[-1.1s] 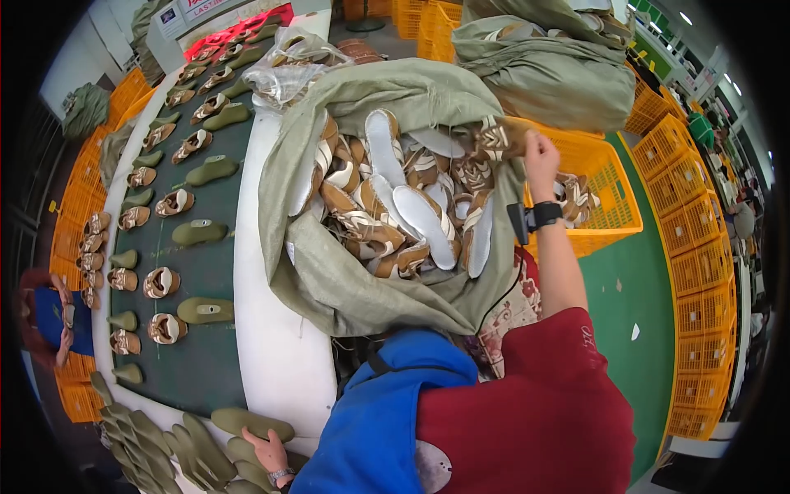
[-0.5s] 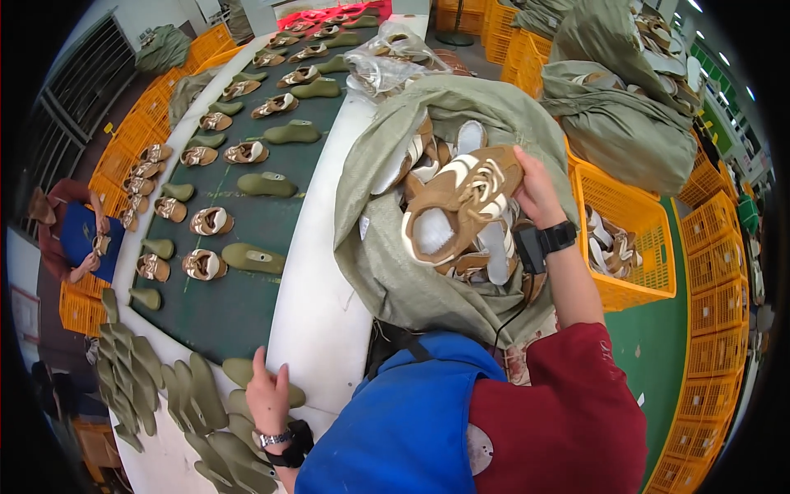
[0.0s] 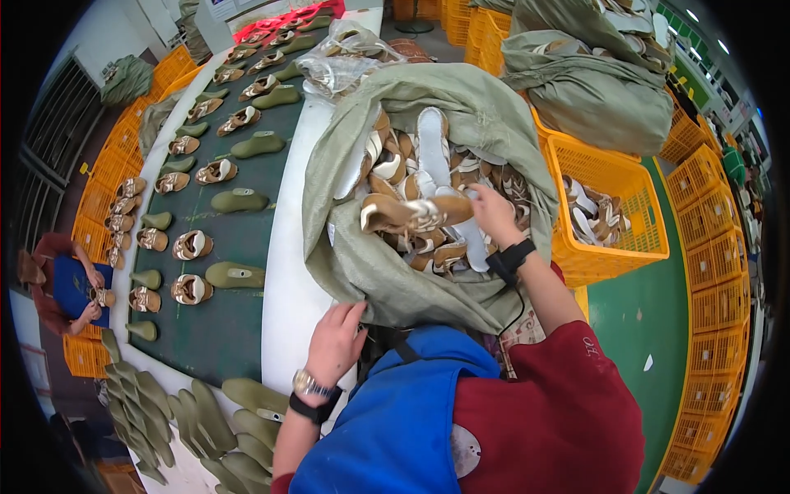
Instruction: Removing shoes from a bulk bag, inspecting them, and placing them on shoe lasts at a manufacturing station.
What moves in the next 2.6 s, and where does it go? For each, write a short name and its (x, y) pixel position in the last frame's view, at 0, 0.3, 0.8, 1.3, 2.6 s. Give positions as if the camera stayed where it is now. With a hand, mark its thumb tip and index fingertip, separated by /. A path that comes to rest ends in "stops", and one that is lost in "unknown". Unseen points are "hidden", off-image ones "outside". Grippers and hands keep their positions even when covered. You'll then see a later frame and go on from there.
brown and white shoe upper: (417, 212) (426, 238) (431, 261) (432, 249) (432, 249)
green woven bulk bag: (427, 200) (430, 196) (414, 198) (408, 193) (396, 202)
brown and white shoe upper: (358, 161) (358, 161) (358, 161) (349, 168) (335, 193)
left hand: (364, 334)/(364, 303) (374, 296)/(379, 277) (283, 305)/(289, 304) (287, 301)/(295, 290) (298, 298)/(303, 287)
right hand: (466, 204)/(473, 186) (423, 265)/(401, 226) (433, 282)/(405, 264) (361, 145)/(343, 139) (344, 198)/(350, 186)

